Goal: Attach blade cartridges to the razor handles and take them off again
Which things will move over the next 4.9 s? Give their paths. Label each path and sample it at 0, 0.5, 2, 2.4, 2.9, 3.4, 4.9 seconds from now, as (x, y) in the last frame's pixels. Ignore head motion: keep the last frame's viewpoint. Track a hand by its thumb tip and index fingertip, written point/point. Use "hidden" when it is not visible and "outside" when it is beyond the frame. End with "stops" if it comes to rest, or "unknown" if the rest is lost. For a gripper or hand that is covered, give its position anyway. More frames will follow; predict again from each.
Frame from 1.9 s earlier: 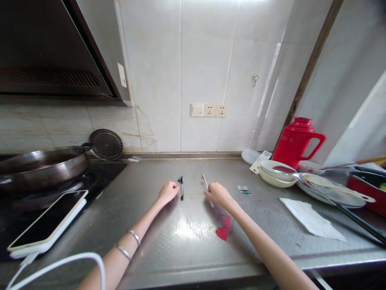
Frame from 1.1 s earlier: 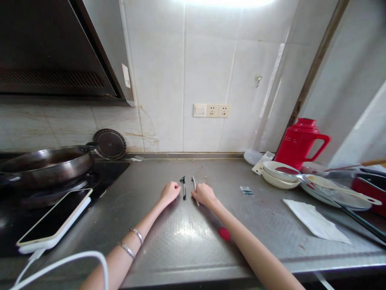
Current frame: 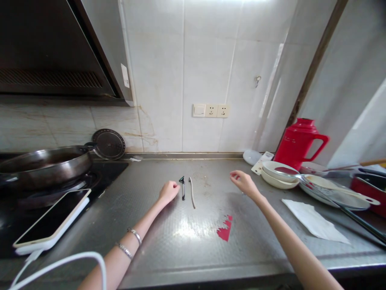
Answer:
clear plastic pack of blade cartridges: (246, 191) (247, 191) (206, 194) (198, 187) stops
left hand: (178, 187)/(177, 193) (183, 184)/(181, 190) (206, 203)/(203, 189) (200, 194)/(196, 184) (200, 193)/(195, 184) (197, 193)/(195, 184) (184, 187)/(180, 191)
right hand: (232, 179)/(230, 176) (255, 195)/(247, 182) (213, 201)/(207, 183) (218, 199)/(213, 184) (223, 201)/(214, 190) (221, 200)/(212, 190) (200, 189)/(202, 194)

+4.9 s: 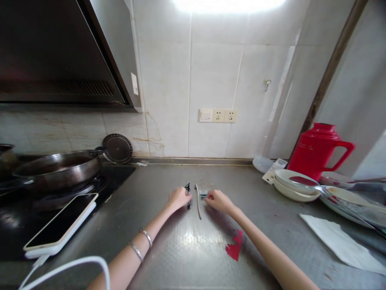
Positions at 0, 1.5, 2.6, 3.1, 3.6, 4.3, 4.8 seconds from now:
black and silver razor handle: (189, 199) (191, 200) (191, 200) (192, 199) (187, 185) (182, 190) (184, 190)
dark razor blade cartridge: (187, 186) (190, 188) (190, 188) (191, 186) (188, 174) (184, 178) (186, 179)
left hand: (190, 195)/(186, 199) (173, 189)/(172, 193) (183, 190)/(181, 194) (194, 193)/(191, 196) (189, 178)/(190, 182) (184, 178)/(188, 185) (186, 180)/(188, 187)
right hand: (206, 198)/(209, 203) (225, 191)/(226, 197) stops

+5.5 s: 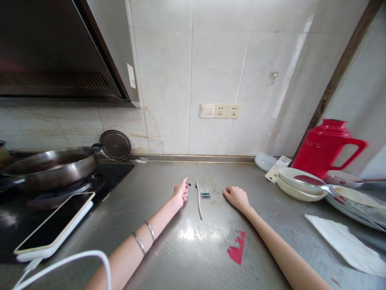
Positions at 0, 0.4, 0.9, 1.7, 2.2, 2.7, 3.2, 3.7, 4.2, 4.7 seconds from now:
white toothbrush: (199, 201) (199, 201) (199, 201) (198, 196) (210, 169) (208, 177) (209, 176) (208, 178) (212, 176) (208, 178)
black and silver razor handle: (183, 191) (184, 184) (186, 181) (188, 183) (191, 183) stops
left hand: (187, 179)/(187, 187) (185, 177)/(190, 180) (188, 176)/(189, 176) (191, 178)/(190, 179) (194, 182)/(193, 180) (195, 184)/(195, 182) stops
right hand: (226, 190)/(228, 196) (226, 190)/(228, 196) (225, 189)/(226, 195) (198, 199)/(200, 201) (216, 174)/(211, 171) (213, 179)/(209, 175) stops

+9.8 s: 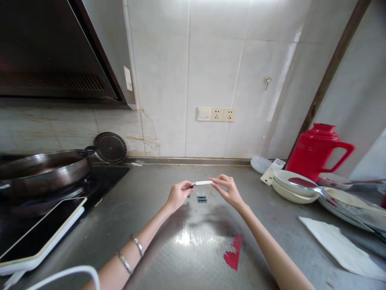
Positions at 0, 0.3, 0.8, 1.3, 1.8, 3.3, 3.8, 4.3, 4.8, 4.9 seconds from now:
white toothbrush: (209, 182) (212, 180) (210, 176) (203, 184) (197, 191) (208, 189) (204, 189) (198, 195) (196, 198) (201, 192)
black and silver razor handle: (189, 188) (189, 187) (189, 189) (185, 182) (184, 180) (190, 183) stops
left hand: (194, 190)/(194, 189) (194, 189)/(192, 187) (192, 186)/(190, 186) (189, 183)/(185, 183) (185, 182)/(188, 182) (193, 188)/(193, 186) stops
right hand: (214, 185)/(210, 180) (217, 183)/(212, 179) (214, 181)/(209, 176) (204, 188)/(202, 179) (197, 200)/(198, 187) (206, 199)/(208, 187) (203, 200)/(204, 187) (198, 202)/(201, 189) stops

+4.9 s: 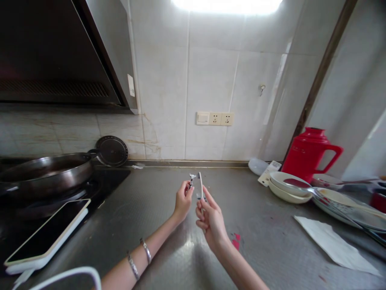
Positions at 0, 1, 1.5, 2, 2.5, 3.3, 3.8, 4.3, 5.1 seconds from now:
white toothbrush: (202, 192) (197, 199) (201, 197) (204, 191) (199, 194) (217, 171) (209, 180) (207, 185) (208, 187)
black and silver razor handle: (190, 184) (190, 184) (191, 185) (192, 184) (191, 185) (191, 184) (193, 188) (194, 190) (196, 191)
left hand: (193, 188)/(193, 187) (193, 189)/(195, 186) (194, 189)/(195, 187) (195, 189)/(196, 188) (194, 189)/(195, 187) (193, 187)/(195, 186) (198, 190)/(197, 194) unknown
right hand: (200, 201)/(202, 189) (199, 206)/(201, 194) (201, 204)/(204, 192) (201, 202)/(205, 191) (198, 203)/(203, 192) (220, 175)/(208, 177) (212, 177)/(214, 190) (210, 181)/(213, 193) (211, 183)/(215, 192)

